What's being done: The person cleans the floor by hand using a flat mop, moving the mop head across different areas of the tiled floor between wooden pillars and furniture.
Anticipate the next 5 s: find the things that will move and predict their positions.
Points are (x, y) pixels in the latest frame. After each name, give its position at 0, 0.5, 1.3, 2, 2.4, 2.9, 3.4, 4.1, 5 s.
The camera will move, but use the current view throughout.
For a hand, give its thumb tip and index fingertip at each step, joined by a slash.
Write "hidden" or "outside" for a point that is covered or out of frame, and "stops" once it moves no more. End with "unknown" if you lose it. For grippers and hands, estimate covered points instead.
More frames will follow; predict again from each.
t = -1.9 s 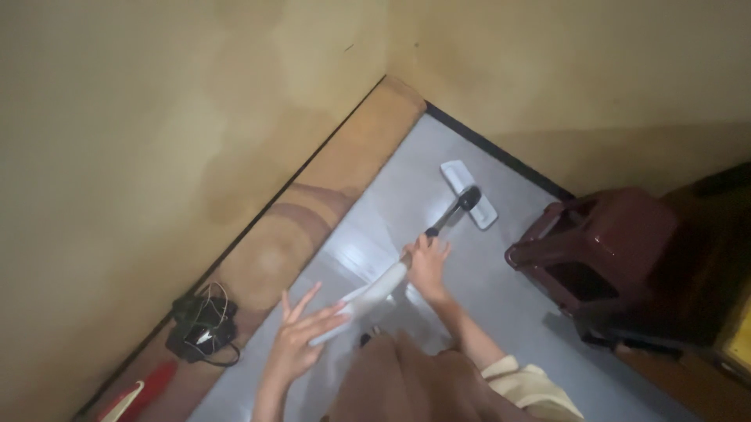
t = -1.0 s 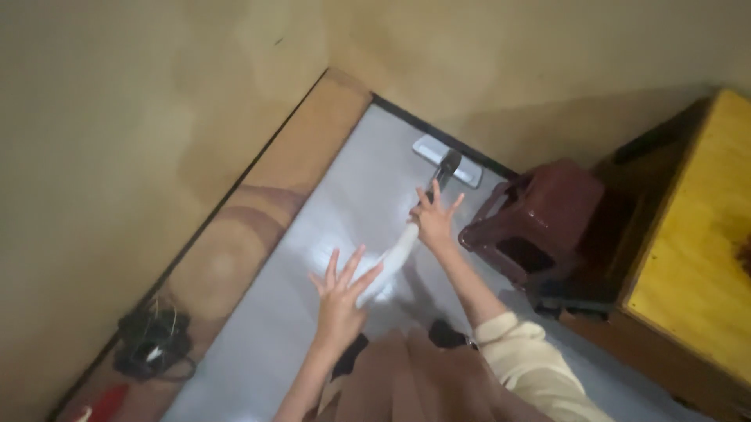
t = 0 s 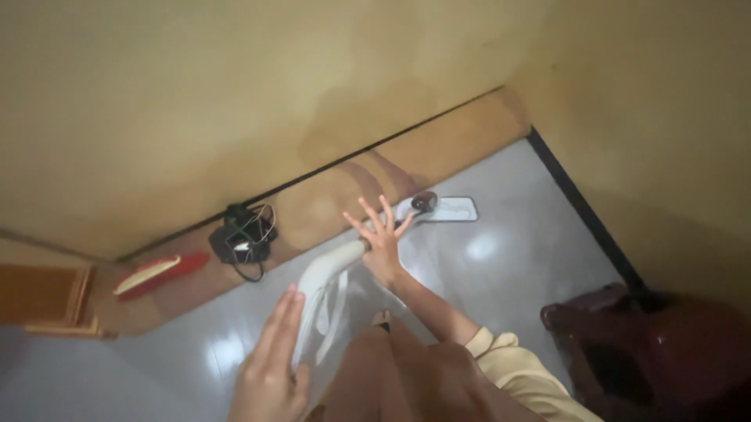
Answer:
flat mop with white handle: (371, 241) (418, 284) (471, 421) outside outside outside outside outside outside
left hand: (292, 362)/(297, 293) outside/(427, 365) outside outside outside outside outside outside outside
right hand: (364, 239)/(343, 217) (398, 276)/(409, 236) outside/(504, 413) outside outside outside outside outside outside

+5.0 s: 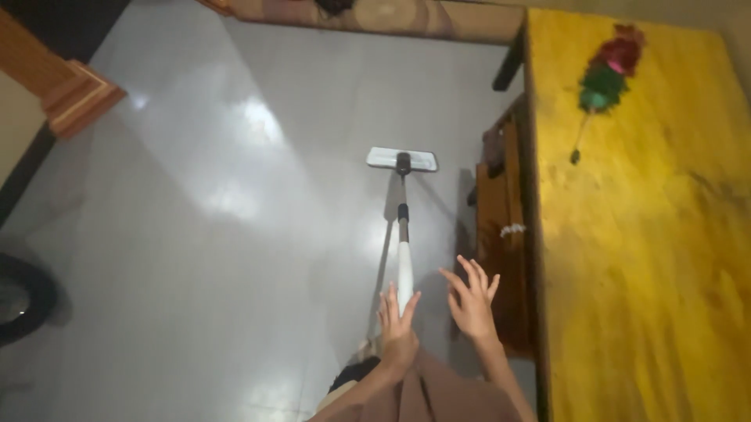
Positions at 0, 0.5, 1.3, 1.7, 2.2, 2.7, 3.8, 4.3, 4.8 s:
flat mop with white handle: (404, 227) (401, 157) (399, 114) (400, 155) (371, 215) (319, 210) (195, 73) (158, 39) (130, 75)
left hand: (404, 326)/(417, 293) (404, 241)/(412, 213) (399, 187)/(399, 150) (402, 234)/(402, 188) (411, 297)/(400, 268) (378, 276)/(359, 258) (220, 144)/(211, 112) (158, 108)/(128, 76) (84, 153)/(70, 115)
right hand: (450, 292)/(442, 272) (433, 199)/(425, 183) (424, 167)/(417, 144) (393, 172)/(387, 150) (360, 221)/(351, 203) (313, 231)/(307, 203) (286, 108)/(277, 94) (247, 85)/(239, 72) (248, 122)/(241, 107)

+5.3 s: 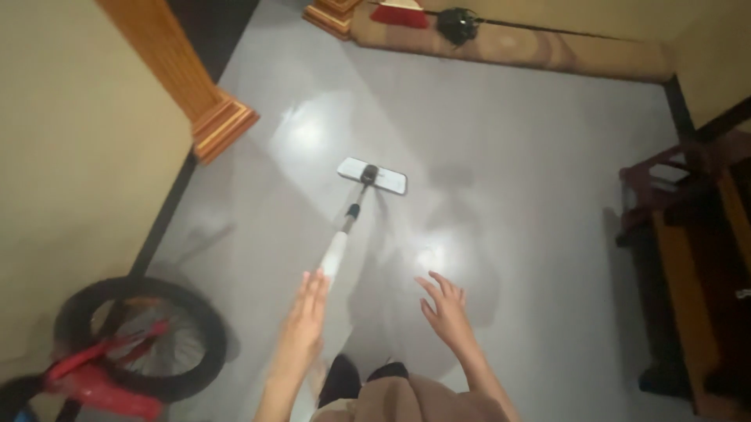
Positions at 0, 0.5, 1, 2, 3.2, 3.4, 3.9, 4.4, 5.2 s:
flat mop with white handle: (349, 223) (309, 314) (305, 331) (344, 210) (284, 193) (299, 164) (310, 101) (326, 50) (306, 68)
left hand: (304, 323)/(323, 275) outside/(268, 407) outside/(263, 417) (326, 309)/(340, 266) (280, 296)/(274, 250) (290, 258)/(283, 212) (306, 176)/(304, 136) (310, 120)/(323, 86) (280, 137)/(291, 104)
right hand: (423, 302)/(419, 280) (315, 283)/(301, 258) (303, 348)/(287, 327) (337, 236)/(351, 209) (377, 266)/(383, 242) (401, 237)/(411, 217) (403, 181)/(409, 161) (394, 133)/(400, 115) (419, 138)/(420, 120)

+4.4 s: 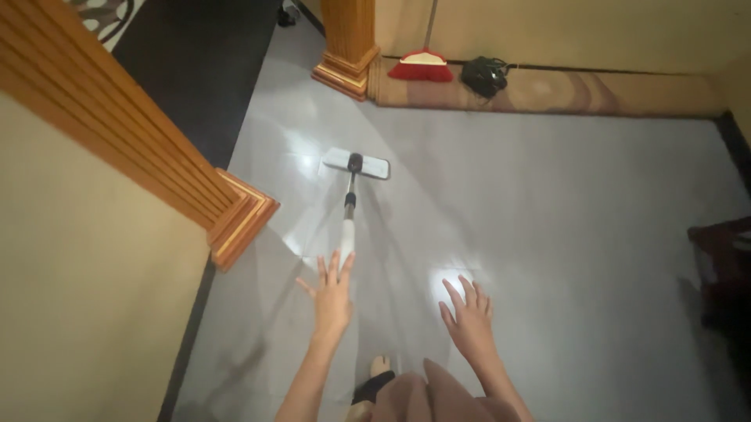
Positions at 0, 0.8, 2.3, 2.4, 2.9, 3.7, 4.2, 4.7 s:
flat mop with white handle: (350, 210) (326, 222) outside outside outside (335, 293) (354, 349) outside
left hand: (338, 295)/(350, 256) (303, 312)/(313, 272) outside outside outside (389, 348)/(360, 325) outside/(376, 408) outside
right hand: (442, 306)/(447, 283) (472, 305)/(471, 282) outside outside outside (508, 336)/(493, 321) (550, 346)/(534, 331) (602, 396)/(579, 380)

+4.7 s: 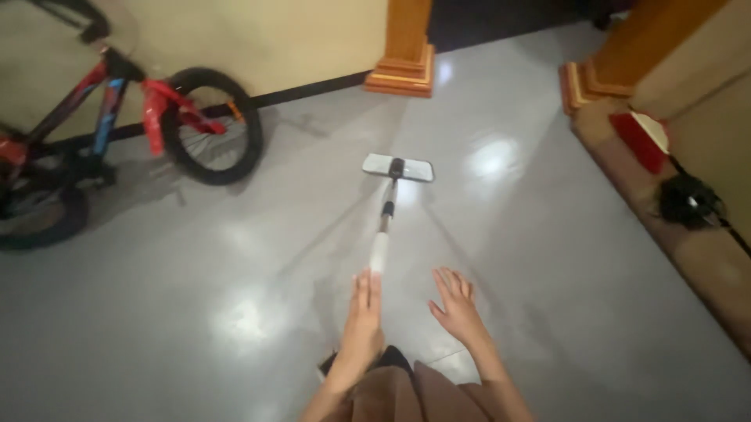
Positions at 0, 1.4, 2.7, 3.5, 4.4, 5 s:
flat mop with white handle: (386, 220) (391, 264) (381, 88) (333, 91) (359, 263) (344, 340)
left hand: (366, 323)/(373, 275) (432, 363)/(437, 336) (414, 158)/(415, 127) (319, 155)/(312, 119) (367, 377)/(363, 322) outside
right hand: (431, 304)/(435, 272) (421, 327)/(434, 293) (429, 135)/(431, 115) (444, 164)/(442, 144) (387, 311)/(387, 272) (336, 343)/(324, 330)

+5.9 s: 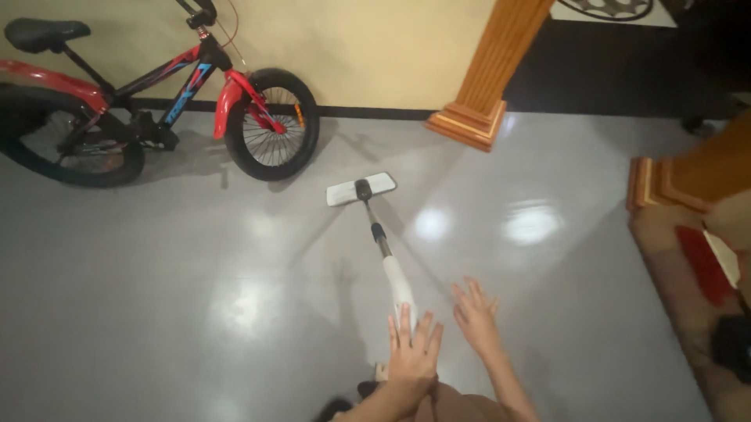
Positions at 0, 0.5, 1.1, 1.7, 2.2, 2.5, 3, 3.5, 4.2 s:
flat mop with white handle: (383, 245) (378, 164) (375, 106) (359, 127) (369, 189) (364, 234) (329, 321) (267, 371) (279, 279)
left hand: (431, 349)/(438, 324) (406, 251)/(411, 234) (402, 178)/(408, 158) (362, 194)/(375, 168) (367, 278)/(376, 238) (364, 343)/(380, 300) outside/(333, 418) outside (302, 395)/(303, 372)
right hand: (455, 310)/(453, 285) (440, 227)/(435, 210) (425, 172)/(420, 157) (444, 200)/(439, 184) (466, 274)/(459, 259) (448, 300)/(438, 285) (351, 366)/(345, 328) (275, 366)/(255, 359) (287, 290)/(285, 268)

